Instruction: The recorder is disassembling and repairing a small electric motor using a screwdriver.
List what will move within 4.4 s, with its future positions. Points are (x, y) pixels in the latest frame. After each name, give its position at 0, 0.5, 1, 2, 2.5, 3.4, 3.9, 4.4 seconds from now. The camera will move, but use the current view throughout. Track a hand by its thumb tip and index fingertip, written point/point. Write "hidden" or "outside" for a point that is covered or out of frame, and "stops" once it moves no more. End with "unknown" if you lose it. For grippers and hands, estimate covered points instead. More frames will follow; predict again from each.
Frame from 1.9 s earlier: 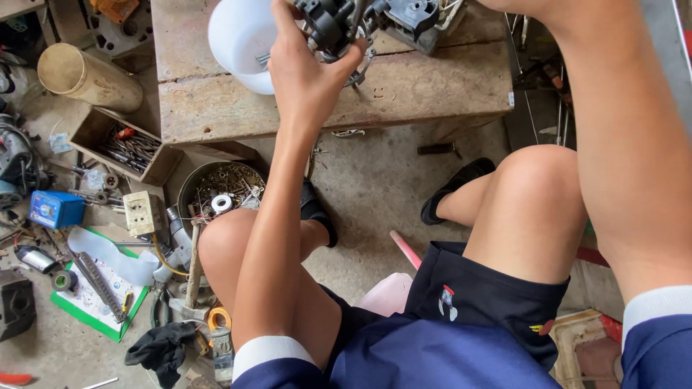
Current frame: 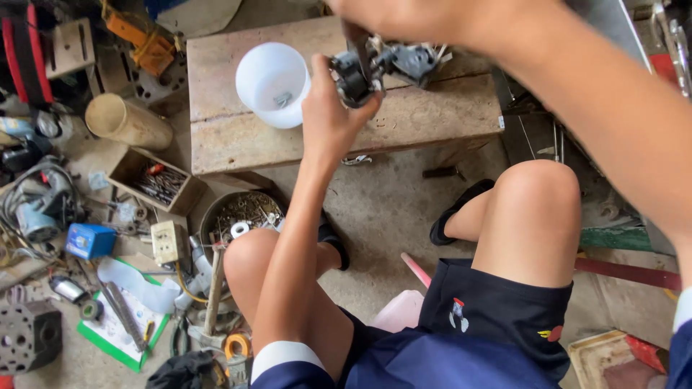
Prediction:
small electric motor with black switch housing: (356, 76) (363, 79) (362, 77) (375, 80) (362, 85) (337, 100) (372, 135) (340, 123)
wooden-handled screwdriver: hidden (380, 9) outside (426, 30) (441, 42) (451, 46) (449, 45) (423, 67)
left hand: (377, 89)/(334, 69) (387, 93)/(343, 69) (384, 94)/(345, 68) (398, 98)/(360, 71) (384, 100)/(345, 77) (355, 110)/(308, 90) (354, 140)/(343, 141) (319, 142)/(330, 135)

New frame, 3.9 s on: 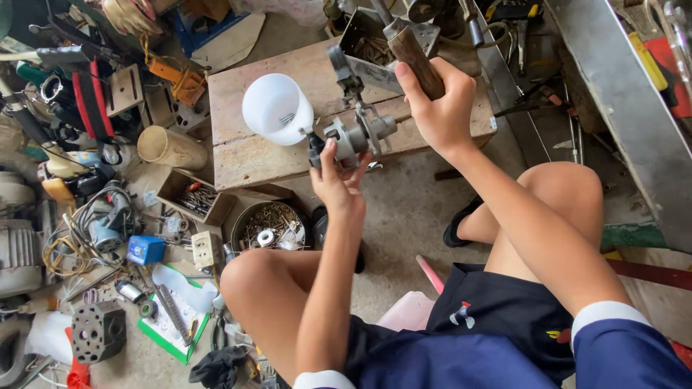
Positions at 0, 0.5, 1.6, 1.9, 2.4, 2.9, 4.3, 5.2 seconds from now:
small electric motor with black switch housing: (354, 136) (330, 126) (354, 128) (346, 129) (347, 120) stops
wooden-handled screwdriver: (404, 45) (385, 68) (347, 83) (344, 89) (352, 86) (373, 84) (359, 84) (355, 94)
white translucent plastic cup: (277, 108) (277, 108) (277, 108) (277, 108) (277, 108) (277, 108) (240, 118) (237, 116)
left hand: (335, 143)/(329, 144) (311, 146)/(323, 139) (386, 157)/(371, 182) (363, 135)/(323, 136) (354, 127)/(332, 131) (358, 126)/(327, 130) (269, 151)/(271, 152) (256, 122)/(257, 116)
right hand: (398, 69)/(412, 95) (385, 89)/(406, 103) (349, 100)/(368, 96) (349, 105)/(365, 99) (366, 99)/(377, 96) (357, 93)/(367, 79) (357, 104)/(377, 110) (353, 116)/(374, 109)

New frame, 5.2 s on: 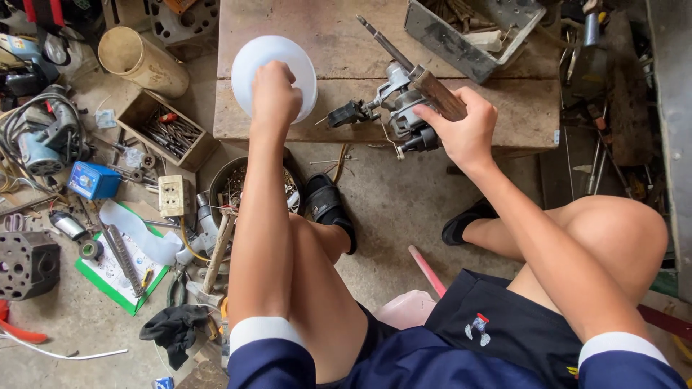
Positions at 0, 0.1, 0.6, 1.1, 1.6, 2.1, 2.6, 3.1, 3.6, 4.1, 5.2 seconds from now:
small electric motor with black switch housing: (409, 111) (409, 110) (412, 107) (419, 102) (426, 102) (431, 103) (419, 104) (416, 102) (417, 97) (421, 95) (428, 87)
wooden-handled screwdriver: (424, 82) (426, 82) (438, 76) (446, 67) (463, 64) (468, 72) (463, 77) (456, 77) (450, 76) (462, 78) (466, 86)
small silver screw: hidden hidden hidden hidden hidden hidden hidden (385, 54) hidden hidden (424, 103)
left hand: (290, 86)/(292, 79) (287, 94)/(284, 87) (285, 102)/(277, 95) (347, 96)/(341, 95) (376, 113)/(375, 103) (383, 120)/(378, 114) (376, 111)/(369, 106) (385, 59)/(377, 73) (386, 59)/(380, 67) (388, 65)/(380, 67) (413, 92)/(415, 92)
right hand: (416, 108)/(440, 105) (417, 108)/(442, 107) (421, 105)/(446, 104) (426, 99)/(450, 106) (428, 102)/(455, 106) (430, 98)/(457, 104) (426, 100)/(454, 101) (417, 98)/(447, 95) (411, 81)/(442, 64) (432, 71)/(448, 75) (437, 104)/(443, 111)

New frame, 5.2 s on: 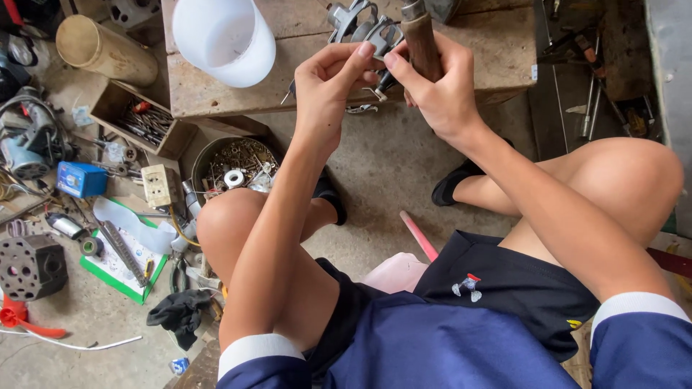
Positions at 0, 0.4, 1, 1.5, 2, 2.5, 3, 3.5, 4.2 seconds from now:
small electric motor with black switch housing: (368, 32) (368, 32) (368, 32) (374, 53) (367, 71) (346, 79) (339, 82) (340, 87) (344, 87)
wooden-handled screwdriver: (418, 35) (415, 42) (415, 47) (429, 47) (432, 49) (384, 64) (385, 72) (383, 79) (383, 79)
small silver screw: (378, 59) (376, 62) (380, 63) (386, 58) (391, 53) (374, 66) (360, 77) (363, 86) (363, 79)
left hand: (364, 49)/(370, 50) (363, 51)/(369, 51) (365, 50)/(374, 52) (330, 92)/(313, 70) (321, 59)/(302, 43) (296, 66)/(277, 52) (291, 63)/(276, 62) stops
right hand: (390, 59)/(399, 66) (387, 62)/(392, 70) (390, 62)/(393, 70) (399, 52)/(404, 60) (405, 50)/(412, 53) (369, 72)/(374, 53) (368, 80)/(378, 71) (369, 82)/(372, 73) (373, 83)/(380, 76)

